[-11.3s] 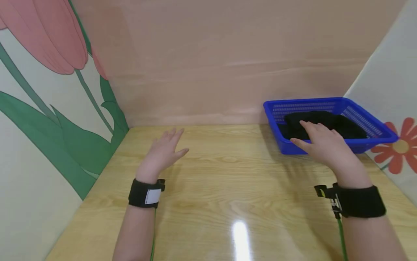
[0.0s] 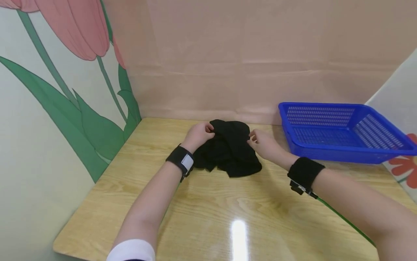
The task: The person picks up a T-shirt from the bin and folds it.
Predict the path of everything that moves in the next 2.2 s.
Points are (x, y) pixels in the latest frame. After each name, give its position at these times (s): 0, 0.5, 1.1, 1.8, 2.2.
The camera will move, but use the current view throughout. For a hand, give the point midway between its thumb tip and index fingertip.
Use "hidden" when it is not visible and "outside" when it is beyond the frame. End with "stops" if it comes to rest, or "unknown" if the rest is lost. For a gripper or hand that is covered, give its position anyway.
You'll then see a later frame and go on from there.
black T-shirt: (227, 149) (228, 149) (228, 150) (224, 139) (228, 133)
left hand: (224, 132) (225, 132) (222, 129) (207, 92) (199, 80)
right hand: (260, 139) (267, 163) (272, 164) (275, 136) (287, 110)

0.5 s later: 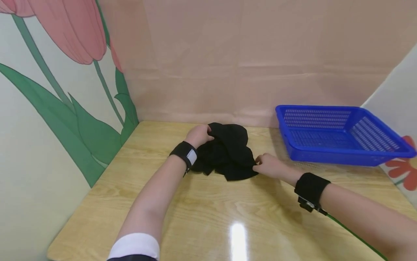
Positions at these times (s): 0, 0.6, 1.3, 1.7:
black T-shirt: (225, 152) (225, 152) (221, 142) (225, 136)
left hand: (222, 135) (220, 131) (204, 95) (195, 84)
right hand: (265, 165) (270, 167) (272, 139) (283, 113)

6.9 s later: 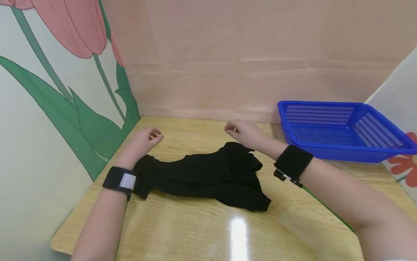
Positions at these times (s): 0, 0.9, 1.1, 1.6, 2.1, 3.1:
black T-shirt: (205, 176) (205, 176) (210, 176) (211, 176) (211, 171) (225, 152)
left hand: (173, 136) (213, 150) (215, 154) (215, 158) (205, 132) (178, 116)
right hand: (237, 132) (266, 164) (266, 163) (269, 156) (275, 139) (305, 107)

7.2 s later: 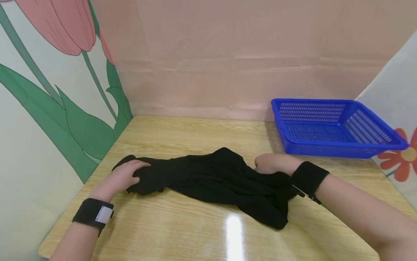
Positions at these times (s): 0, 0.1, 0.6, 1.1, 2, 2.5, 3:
left hand: (155, 171) (154, 170) (154, 169) (155, 169) (156, 162) (159, 150) (157, 127)

